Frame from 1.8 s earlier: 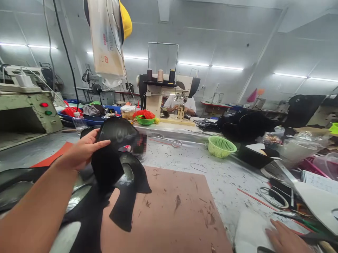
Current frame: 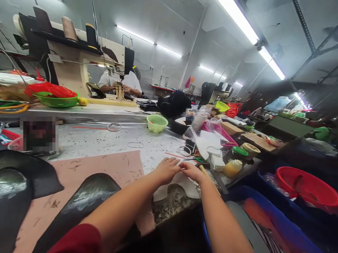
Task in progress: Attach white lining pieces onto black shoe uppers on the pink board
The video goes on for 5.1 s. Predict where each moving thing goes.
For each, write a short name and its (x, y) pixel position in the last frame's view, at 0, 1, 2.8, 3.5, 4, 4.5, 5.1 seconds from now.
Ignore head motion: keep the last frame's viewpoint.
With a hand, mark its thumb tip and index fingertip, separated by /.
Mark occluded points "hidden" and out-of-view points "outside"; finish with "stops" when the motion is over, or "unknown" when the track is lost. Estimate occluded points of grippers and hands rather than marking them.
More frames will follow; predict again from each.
white lining piece: (177, 180) (102, 208) hidden hidden (79, 210) (85, 205) (87, 202)
white lining piece: hidden (168, 176) (226, 139) (208, 147) stops
left hand: (173, 173)/(181, 170) (85, 195)/(87, 207) unknown
right hand: (180, 172)/(178, 171) (177, 177)/(175, 171) (238, 150)/(242, 146) (143, 231)/(127, 218) (109, 204)/(101, 200) (106, 198)/(97, 195) (107, 196)/(99, 191)

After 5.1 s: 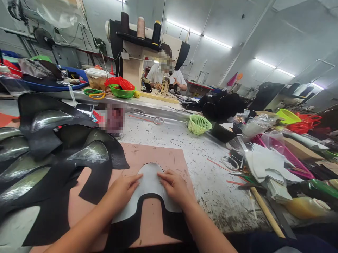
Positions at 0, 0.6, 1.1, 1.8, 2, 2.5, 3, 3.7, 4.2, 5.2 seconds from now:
white lining piece: (151, 181) (151, 180) (158, 181) (145, 187) stops
left hand: (138, 181)/(143, 173) (139, 181)/(142, 174) (152, 175)/(158, 175) (151, 179)/(169, 183) (150, 176)/(164, 177) (148, 190)/(158, 175) outside/(132, 223) outside/(118, 246) outside/(117, 249) (144, 191)/(143, 194)
right hand: (161, 180)/(154, 173) (161, 179)/(155, 173) (168, 185)/(164, 183) (178, 201)/(174, 198) (181, 220)/(174, 205) (161, 179)/(152, 166) (141, 202)/(143, 176) (121, 230)/(122, 221) (121, 225)/(121, 230) (148, 177)/(148, 174)

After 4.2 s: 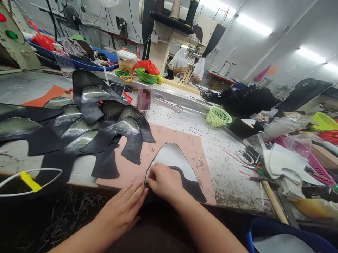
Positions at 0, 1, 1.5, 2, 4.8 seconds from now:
black shoe upper: (174, 169) (174, 169) (174, 169) (203, 211) outside
white lining piece: (171, 155) (171, 155) (171, 155) (212, 196) (311, 250)
left hand: (135, 208)/(148, 191) (169, 157)/(167, 160) (179, 162)/(177, 145) (213, 206)/(211, 177) unknown
right hand: (151, 177)/(151, 179) (170, 150)/(170, 148) (202, 180)/(193, 179) (218, 208)/(208, 214) outside

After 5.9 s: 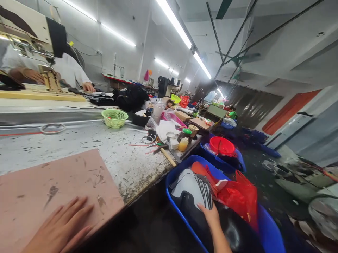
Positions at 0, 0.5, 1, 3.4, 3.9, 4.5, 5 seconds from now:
stack of lined shoe uppers: (193, 193) (172, 190) (140, 184) (121, 143) stops
stack of white lining pieces: hidden hidden hidden hidden hidden (37, 251) outside

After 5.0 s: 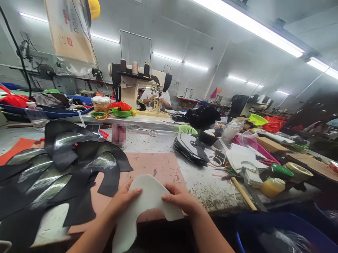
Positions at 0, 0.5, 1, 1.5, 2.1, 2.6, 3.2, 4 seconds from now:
stack of white lining pieces: (147, 197) (160, 179) (158, 178) (158, 180) (160, 181) (162, 181) (156, 185) (155, 196)
left hand: (144, 186)/(143, 181) (149, 179)/(143, 169) (146, 175)/(162, 176) (155, 193)/(161, 182) (157, 195)/(153, 178) (156, 195)/(156, 179) (147, 195)/(141, 177) (148, 200)/(150, 187)
right hand: (164, 195)/(160, 194) (172, 185)/(178, 192) (154, 212)/(155, 195) (160, 205)/(158, 201) (163, 196)/(158, 192) (161, 196)/(160, 199) (155, 201)/(154, 202) (154, 200)/(150, 200)

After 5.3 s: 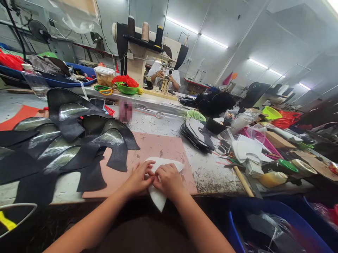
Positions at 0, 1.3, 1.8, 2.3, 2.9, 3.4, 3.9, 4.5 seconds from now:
stack of white lining pieces: (158, 174) (160, 173) (182, 163) (198, 161) (198, 163) (196, 158) (198, 157) (199, 156)
black shoe upper: (114, 138) (114, 138) (114, 138) (110, 135) (157, 157) (168, 145) stops
left hand: (152, 178)/(155, 165) (151, 181)/(151, 184) (113, 166)/(114, 165) (96, 137)/(93, 135) (142, 154)/(142, 143) unknown
right hand: (158, 176)/(156, 178) (163, 182)/(165, 188) (192, 167)/(193, 159) (203, 158)/(203, 160) (204, 159)/(201, 157) (206, 157)/(202, 152) (204, 152)/(204, 149) (202, 159)/(201, 161)

